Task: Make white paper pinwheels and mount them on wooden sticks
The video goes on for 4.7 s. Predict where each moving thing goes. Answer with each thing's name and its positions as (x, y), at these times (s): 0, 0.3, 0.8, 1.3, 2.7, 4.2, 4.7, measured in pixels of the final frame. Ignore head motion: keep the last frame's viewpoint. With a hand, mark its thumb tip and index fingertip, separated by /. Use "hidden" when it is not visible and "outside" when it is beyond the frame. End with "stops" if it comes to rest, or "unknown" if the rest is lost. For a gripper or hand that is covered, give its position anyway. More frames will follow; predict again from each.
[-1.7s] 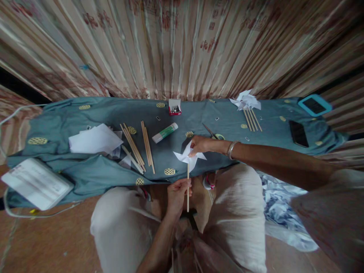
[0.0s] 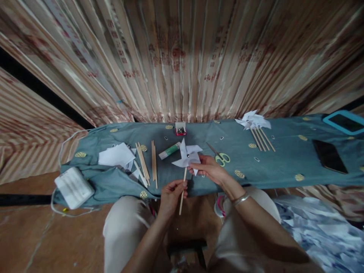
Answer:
white paper pinwheel on a wooden stick: (187, 159) (186, 139) (191, 138) (193, 140) (192, 138) (194, 140) (192, 138)
left hand: (189, 181)/(186, 182) (187, 159)/(184, 161) (191, 155)/(188, 157) (191, 157)/(189, 160) (190, 154)/(187, 157) stops
right hand: (188, 164)/(189, 162) (200, 145)/(198, 150) (208, 134)/(209, 136) (204, 135)/(202, 137) (200, 138)/(198, 145) (204, 135)/(204, 138) (200, 139)/(201, 143)

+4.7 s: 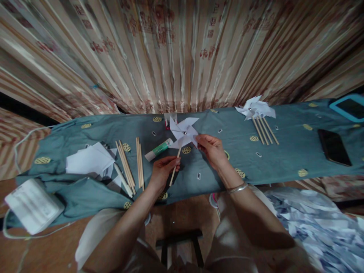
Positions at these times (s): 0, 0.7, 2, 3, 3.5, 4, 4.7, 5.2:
right hand: (195, 138)/(196, 142) (185, 146)/(185, 150) (202, 135)/(202, 139) (192, 144)/(192, 145) (197, 141)/(193, 144) (199, 138)/(198, 141) (196, 141)/(195, 144) (191, 145)/(187, 152)

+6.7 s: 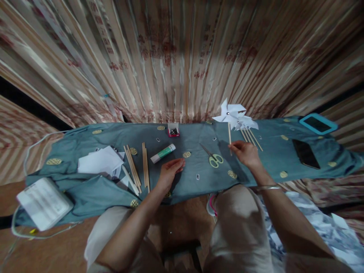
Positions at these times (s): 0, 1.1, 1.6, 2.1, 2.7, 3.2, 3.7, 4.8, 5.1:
white paper pinwheel on a wooden stick: (229, 118) (236, 126) stops
white square sheet of paper: (106, 159) (106, 159) (106, 159) (106, 159) (106, 159) (102, 161) (97, 162) (184, 169) (184, 169)
left hand: (185, 161)/(183, 160) (186, 163)/(184, 161) (188, 228)/(188, 234) (115, 174)/(115, 186) (115, 167)/(114, 164) (109, 166)/(109, 166) (102, 166)/(103, 166) (184, 191)/(187, 186) (176, 189)/(178, 181)
right hand: (228, 146)/(229, 148) (235, 144)/(237, 143) (185, 160)/(182, 158) (185, 160)/(181, 159) (184, 160)/(181, 159) (184, 161)/(181, 158) (184, 161)/(181, 158) (188, 176)/(184, 174) (183, 181)/(177, 179)

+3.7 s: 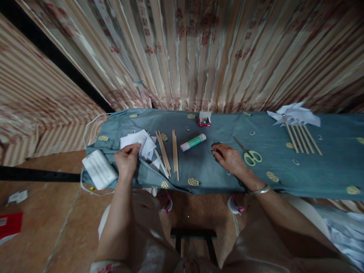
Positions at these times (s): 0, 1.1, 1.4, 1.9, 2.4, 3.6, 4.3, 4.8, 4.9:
white square sheet of paper: (134, 142) (217, 159) (217, 158) (216, 158) (217, 160) (221, 162) (224, 163) (220, 163) (220, 163)
left hand: (139, 145)/(139, 146) (213, 182)/(217, 177) (204, 178)/(207, 171) (201, 175)/(204, 170) (201, 175)/(205, 170) (205, 174)/(208, 167) (213, 176)/(215, 175) (211, 173)/(212, 173) (210, 173)/(211, 168)
right hand: (214, 152)/(210, 149) (218, 168)/(213, 164) (213, 172)/(206, 169) (209, 177)/(201, 174) (220, 187)/(210, 183) (238, 170)/(229, 170) (224, 177)/(221, 174) (221, 167)/(220, 168) (221, 165)/(220, 167)

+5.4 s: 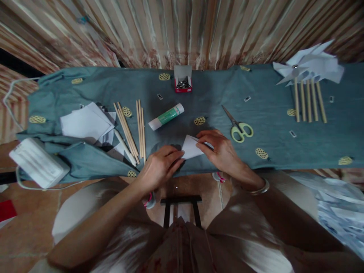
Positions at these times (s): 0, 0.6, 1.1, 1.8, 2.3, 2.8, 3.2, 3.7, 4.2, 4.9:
left hand: (182, 160)/(185, 155) (183, 161)/(184, 155) (185, 161)/(184, 155) (192, 170)/(196, 152) (193, 173)/(196, 152) (192, 173)/(195, 153) (188, 173)/(193, 154) (173, 180)/(179, 166) (179, 156)/(180, 145) (188, 148)/(184, 125)
right hand: (198, 144)/(197, 147) (196, 142)/(197, 146) (195, 141)/(197, 145) (194, 141)/(196, 144) (194, 139)/(197, 144) (196, 150)/(197, 135) (203, 147)/(202, 134) (216, 143)/(208, 135) (201, 151)/(200, 151) (212, 152)/(204, 152)

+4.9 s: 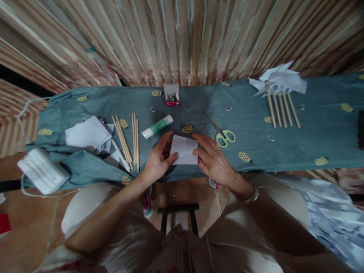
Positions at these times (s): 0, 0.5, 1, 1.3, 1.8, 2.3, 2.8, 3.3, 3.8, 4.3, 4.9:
white square sheet of paper: (184, 150) (185, 150) (186, 158) (184, 151) (184, 151) (185, 149) (185, 148) (186, 148) (187, 148) (186, 148) (185, 146)
left hand: (177, 154)/(174, 134) (171, 153)/(180, 146) (175, 161)/(180, 161) (179, 163)/(182, 161) (178, 155)/(180, 153) (177, 153)/(178, 147) (178, 149)/(180, 147) (180, 148)/(182, 147) (179, 147)/(182, 147) (179, 147)/(182, 146) (182, 153)/(184, 149)
right hand: (197, 157)/(191, 157) (198, 159)/(191, 161) (200, 163)/(194, 163) (197, 163)/(193, 162) (196, 153)/(195, 155) (197, 157)/(191, 150) (196, 158)/(190, 150) (198, 157)/(192, 152) (198, 156)/(191, 152) (196, 157)/(189, 153) (189, 160)/(182, 155)

